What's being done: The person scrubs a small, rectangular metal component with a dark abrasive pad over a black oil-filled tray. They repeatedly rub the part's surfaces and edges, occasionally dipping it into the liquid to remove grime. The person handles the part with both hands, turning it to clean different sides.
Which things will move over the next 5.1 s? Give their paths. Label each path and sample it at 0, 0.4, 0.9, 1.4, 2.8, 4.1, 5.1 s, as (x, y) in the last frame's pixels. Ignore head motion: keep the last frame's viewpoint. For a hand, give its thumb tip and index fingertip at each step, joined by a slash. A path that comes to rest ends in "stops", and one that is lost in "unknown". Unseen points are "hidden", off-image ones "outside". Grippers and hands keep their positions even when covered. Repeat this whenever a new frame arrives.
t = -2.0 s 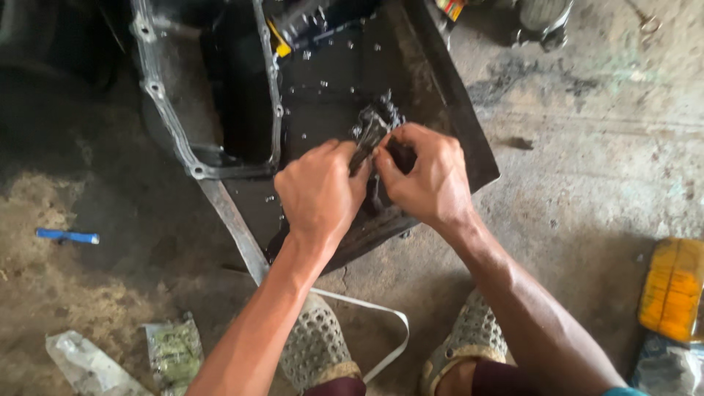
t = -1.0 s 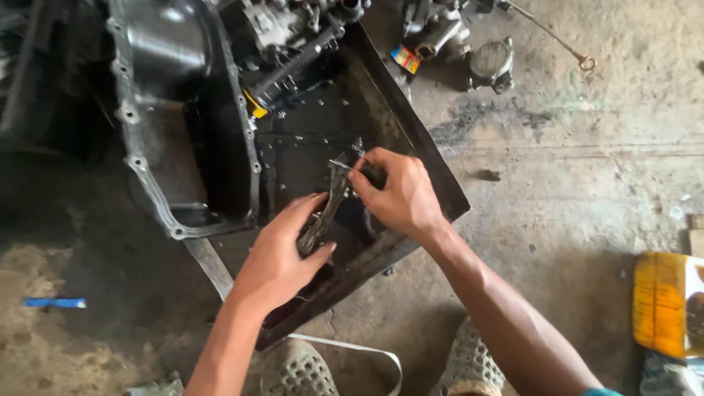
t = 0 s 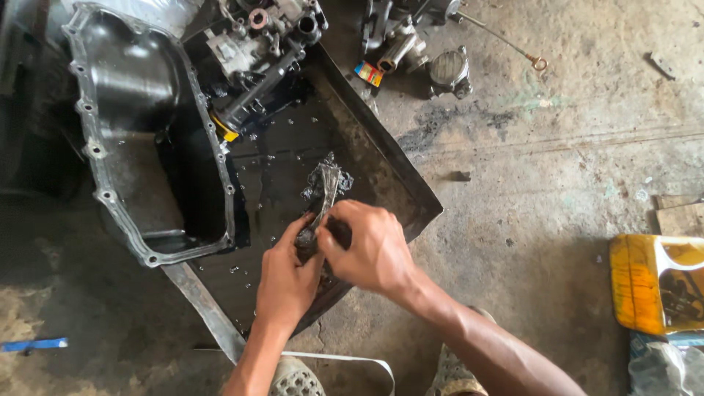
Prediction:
small rectangular metal engine cover: (321, 209) (327, 217) (327, 216) (329, 219) (343, 208) stops
small dark scraping tool: (338, 231) (353, 226) (354, 227) (355, 231) (356, 223) (375, 196) (365, 222)
left hand: (321, 251)/(312, 221) (325, 257)/(315, 223) (327, 256)/(319, 223) (330, 267)/(322, 231) (341, 245)/(333, 215) (335, 252)/(328, 218) (338, 250)/(329, 215)
right hand: (328, 220)/(334, 216) (333, 220)/(340, 214) (339, 216)/(347, 212) (342, 227)/(348, 217) (348, 217)/(353, 211) (348, 211)/(351, 209) (348, 225)/(352, 223)

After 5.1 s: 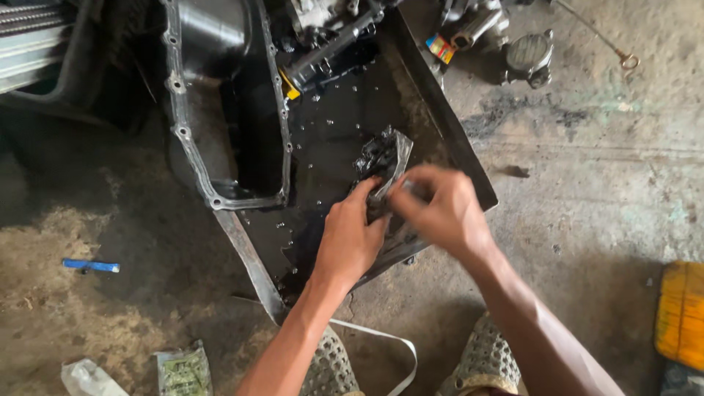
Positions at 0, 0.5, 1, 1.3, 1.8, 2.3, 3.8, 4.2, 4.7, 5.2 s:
small rectangular metal engine cover: (391, 174) (387, 166) (354, 186) (340, 190) (343, 188) (340, 182) (332, 182) (343, 172) (335, 159) (334, 160)
dark crumpled abrasive pad: (376, 152) (376, 152) (376, 152) (376, 152) (386, 155) (373, 163) (400, 104) stops
small dark scraping tool: (416, 190) (416, 189) (405, 204) (480, 149) hidden hidden hidden (423, 172) (369, 182) (352, 187)
left hand: (385, 215)/(379, 178) (382, 205)/(375, 174) (358, 184)/(345, 181) (331, 171)/(331, 165) (317, 164)/(319, 154) (315, 164)/(312, 152) (331, 163)/(313, 146) (352, 181)/(336, 149) (342, 141)/(337, 126) (342, 139)/(336, 129)
right hand: (399, 191)/(402, 190) (397, 184)/(401, 184) (393, 200)/(393, 192) (471, 155)/(476, 136) (392, 177)/(388, 154) (375, 173)/(370, 157) (403, 115)/(403, 88) (418, 179)/(429, 153) (363, 186)/(361, 184) (351, 186)/(360, 185)

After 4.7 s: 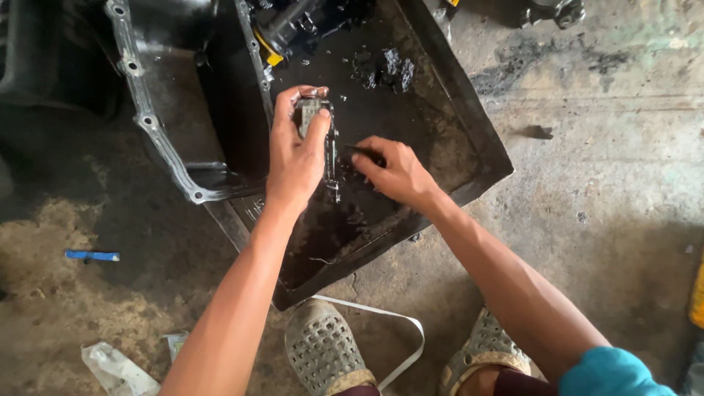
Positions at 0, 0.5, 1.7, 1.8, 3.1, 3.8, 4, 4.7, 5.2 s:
small rectangular metal engine cover: (319, 134) (319, 135) (348, 97) (376, 75) outside outside (566, 20) (405, 112) (397, 110)
small dark scraping tool: (366, 155) (347, 162) (392, 116) (422, 94) (648, 38) (535, 111) (502, 118) (434, 120) (423, 109)
left hand: (325, 113)/(319, 94) (327, 110)/(320, 97) (361, 84)/(351, 33) (387, 65)/(381, 4) outside (660, 15)/outside (574, 41)/outside (412, 92)/(404, 73) (411, 87)/(400, 69)
right hand: (358, 160)/(358, 157) (344, 161)/(355, 159) (389, 119)/(404, 118) (413, 102)/(430, 100) (626, 69)/(636, 81) (567, 84)/(576, 96) (510, 114)/(522, 114) (432, 127)/(425, 106) (428, 118)/(431, 112)

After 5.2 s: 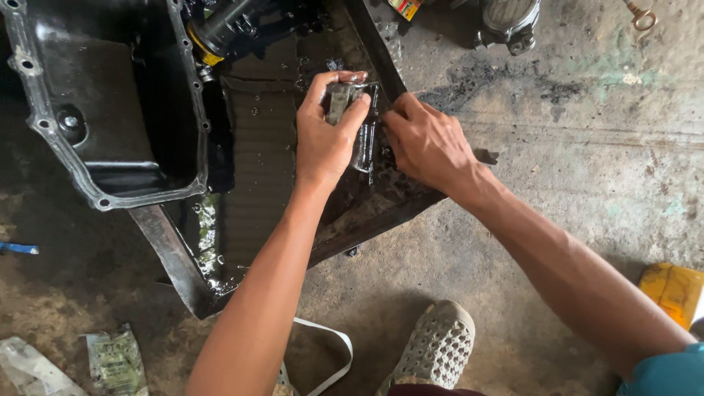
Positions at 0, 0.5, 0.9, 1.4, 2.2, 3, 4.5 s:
small rectangular metal engine cover: (353, 119) (354, 110) (398, 66) (426, 93) (430, 116) (422, 150) (429, 127)
small dark scraping tool: (385, 119) (389, 109) (447, 97) (466, 116) (476, 66) (463, 123) (475, 116)
left hand: (367, 97)/(358, 77) (355, 109)/(355, 57) (417, 79)/outside (449, 100)/(462, 3) (455, 113)/(463, 33) (443, 133)/(448, 61) (453, 138)/(460, 60)
right hand: (390, 129)/(394, 123) (391, 114)/(408, 118) (435, 111)/(449, 121) (446, 137)/(468, 146) (478, 80)/(510, 87) (460, 126)/(481, 132) (461, 121)/(481, 128)

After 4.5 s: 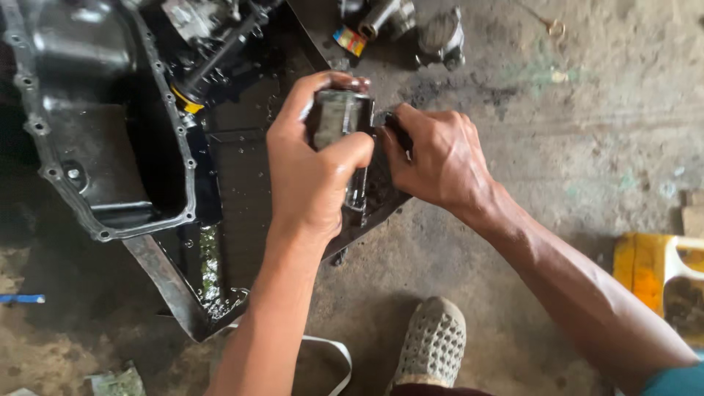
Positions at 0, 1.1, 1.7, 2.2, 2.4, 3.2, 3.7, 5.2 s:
small rectangular metal engine cover: (343, 137) (316, 148) (301, 163) (305, 168) (305, 167) (310, 163) (306, 166) (300, 164)
small dark scraping tool: (394, 129) (362, 173) (331, 151) (332, 154) (330, 151) (332, 139) (336, 143) (331, 165)
left hand: (363, 143)/(355, 87) (320, 153)/(297, 111) (309, 162)/(294, 134) (304, 157)/(293, 133) (304, 156)/(294, 133) (306, 149)/(293, 129) stops
right hand: (385, 134)/(401, 137) (359, 166)/(375, 165) (331, 155)/(340, 151) (331, 155)/(342, 153) (333, 159)/(343, 156) (333, 145)/(340, 142) (333, 147)/(343, 144) (331, 165)/(342, 163)

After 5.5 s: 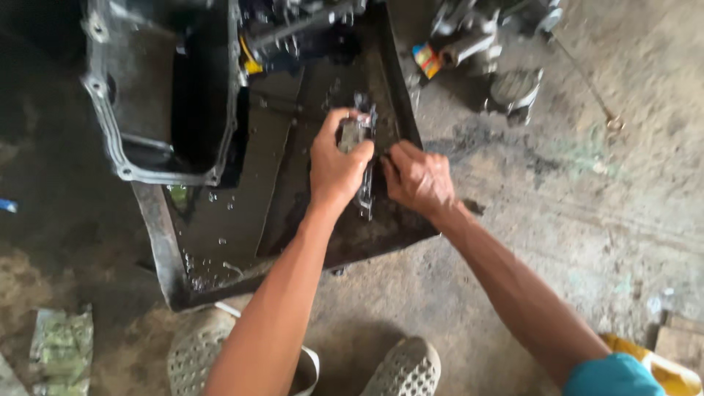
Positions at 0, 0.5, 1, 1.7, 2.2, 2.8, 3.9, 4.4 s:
small rectangular metal engine cover: (359, 156) (362, 155) (361, 156) (361, 152) (358, 155) (359, 154) (358, 178) (358, 191)
small dark scraping tool: (386, 161) (394, 153) (386, 169) (387, 161) (386, 169) (387, 190) (384, 190) (363, 199)
left hand: (368, 141)/(363, 118) (369, 140)/(364, 118) (370, 139)/(364, 115) (368, 140)/(365, 116) (366, 138)/(362, 116) (365, 140)/(361, 117) (329, 172)/(326, 174) (331, 178)/(334, 180)
right hand: (387, 155)/(400, 159) (390, 154)/(401, 157) (388, 164)/(400, 167) (388, 161)/(400, 162) (382, 176)/(394, 177) (384, 189)/(389, 185) (384, 184)/(387, 184) (371, 191)/(375, 195)

